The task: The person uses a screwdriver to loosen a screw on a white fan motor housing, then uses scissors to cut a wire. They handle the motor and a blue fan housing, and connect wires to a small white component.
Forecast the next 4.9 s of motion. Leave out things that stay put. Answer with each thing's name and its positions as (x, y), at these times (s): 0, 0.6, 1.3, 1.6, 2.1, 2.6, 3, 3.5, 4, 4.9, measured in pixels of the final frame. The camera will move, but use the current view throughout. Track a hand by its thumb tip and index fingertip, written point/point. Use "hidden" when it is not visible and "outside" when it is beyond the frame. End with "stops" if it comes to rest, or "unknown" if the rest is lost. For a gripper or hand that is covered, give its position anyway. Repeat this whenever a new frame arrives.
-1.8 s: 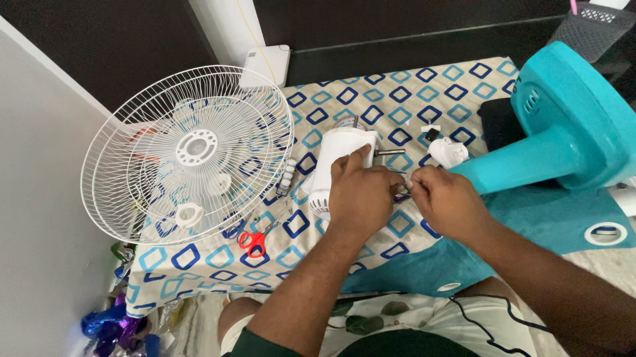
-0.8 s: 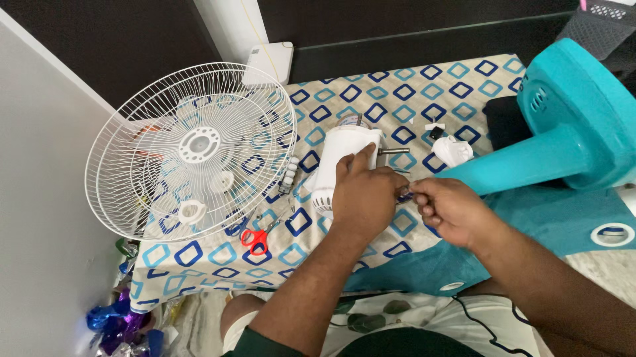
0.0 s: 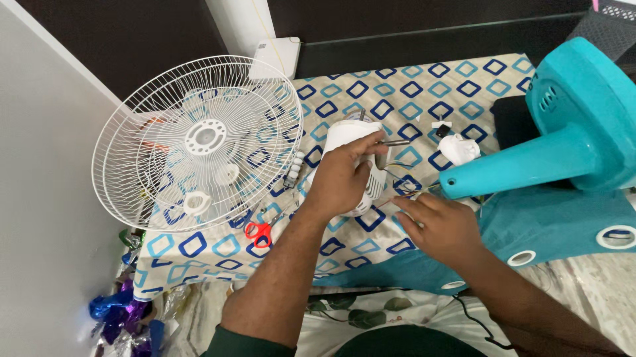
bunch of thin electrical wires: (413, 192) (416, 197) (426, 194) (426, 200) (423, 199) (425, 198) (418, 199) (413, 195) (418, 182) (410, 169)
left hand: (366, 165)/(382, 134) (367, 160)/(372, 132) (387, 174)/(393, 149) (390, 181)/(397, 156) (399, 192)/(404, 175) (389, 192)/(398, 181) (386, 192)/(396, 183) (386, 192)/(399, 191) (392, 192)/(387, 194) (390, 166)/(390, 153)
right hand: (398, 216)/(397, 200) (408, 220)/(410, 213) (449, 209)/(448, 200) (440, 208)/(444, 198) (437, 201)/(439, 194) (446, 210)/(441, 195) (428, 213)/(425, 204) (422, 209)/(423, 203) (434, 175)/(430, 164) (417, 165)/(414, 163)

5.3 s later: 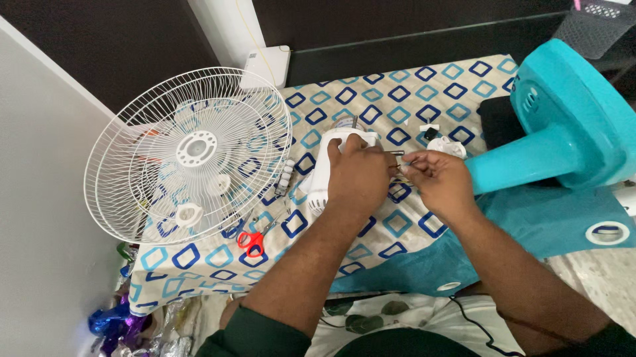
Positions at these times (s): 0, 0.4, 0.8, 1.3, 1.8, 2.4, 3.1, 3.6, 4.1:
right hand: (405, 171)/(405, 160) (398, 174)/(399, 171) (396, 171)/(396, 167) (395, 172)/(394, 168) (404, 165)/(403, 154) (404, 163)/(403, 167) (403, 172)/(404, 166) (401, 179)/(401, 163) (407, 166)/(402, 176)

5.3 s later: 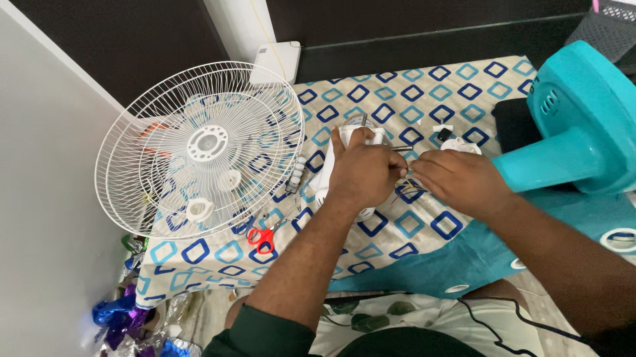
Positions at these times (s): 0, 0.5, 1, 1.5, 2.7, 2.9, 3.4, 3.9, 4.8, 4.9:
bunch of thin electrical wires: (408, 178) (408, 179) (407, 179) (407, 179) (410, 176) (413, 179) (411, 184) (421, 183) (416, 187) (416, 187)
left hand: (401, 171)/(406, 173) (403, 172)/(405, 174) (404, 172)/(406, 172) (406, 171)/(407, 168) (406, 167)/(404, 172) (404, 165)/(406, 166) (391, 166)/(405, 154) (396, 177)/(403, 173) stops
right hand: (421, 181)/(416, 165) (412, 166)/(412, 179) (417, 177)/(413, 169) (408, 162)/(418, 171) (411, 148)/(421, 171) (444, 136)/(436, 161) (403, 219)/(396, 197) (442, 179)/(437, 175) (432, 186)/(432, 182) (433, 186)/(431, 182)

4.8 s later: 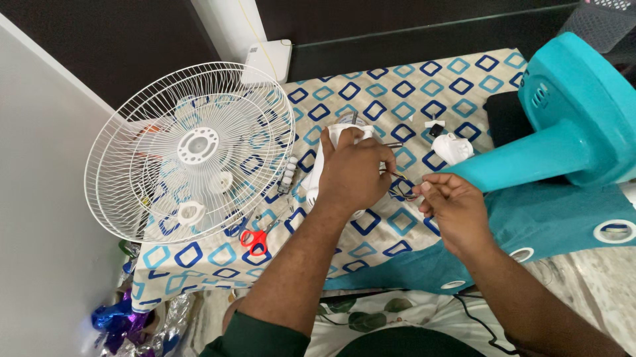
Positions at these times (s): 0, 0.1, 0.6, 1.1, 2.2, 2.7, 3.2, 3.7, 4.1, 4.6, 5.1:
bunch of thin electrical wires: (407, 186) (407, 186) (406, 186) (404, 185) (397, 177) stops
right hand: (424, 185)/(423, 181) (424, 185)/(423, 181) (426, 179)/(423, 178) (416, 179)/(414, 181) (403, 175)/(401, 170) (396, 170)/(398, 157) (395, 171)/(394, 162) (394, 167)/(392, 161) (395, 165)/(392, 161) stops

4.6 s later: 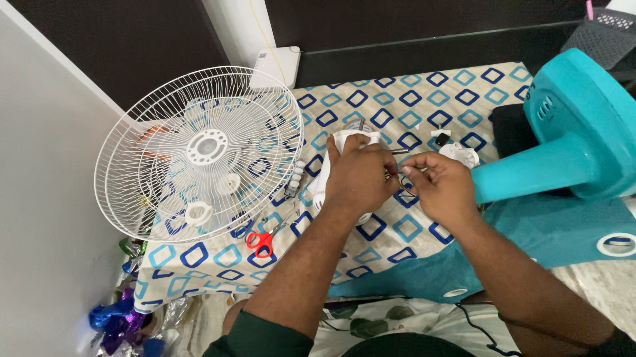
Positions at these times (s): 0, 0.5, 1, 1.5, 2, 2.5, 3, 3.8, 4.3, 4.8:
right hand: (404, 170)/(402, 165) (406, 170)/(404, 166) (413, 175)/(407, 158) (404, 173)/(413, 172) (417, 176)/(411, 163) (403, 173)/(413, 173) (410, 179)/(412, 162) (409, 156)/(416, 162) (400, 171)/(411, 171) (411, 145)/(414, 153)

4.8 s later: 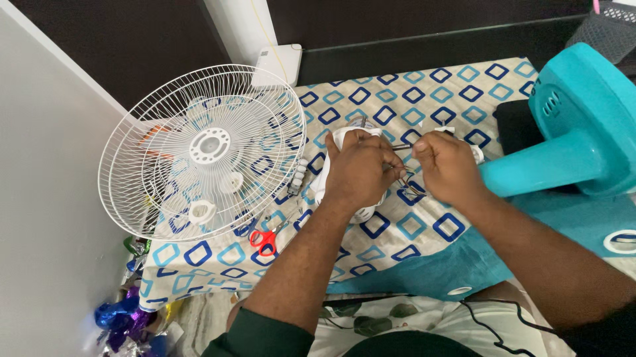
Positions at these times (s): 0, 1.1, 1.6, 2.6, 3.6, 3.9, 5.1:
bunch of thin electrical wires: (407, 180) (406, 181) (405, 180) (408, 184) (412, 192) (409, 191) (408, 179)
left hand: (403, 175)/(401, 174) (405, 175)/(400, 172) (405, 173)/(400, 171) (394, 167)/(408, 158) (397, 167)/(393, 172) (398, 168)/(393, 175) (403, 166)/(402, 162)
right hand: (412, 143)/(416, 151) (407, 165)/(411, 164) (406, 156)/(419, 169) (420, 200)/(423, 180) (424, 187)/(421, 171) (416, 176)/(416, 174) (415, 175)/(415, 167)

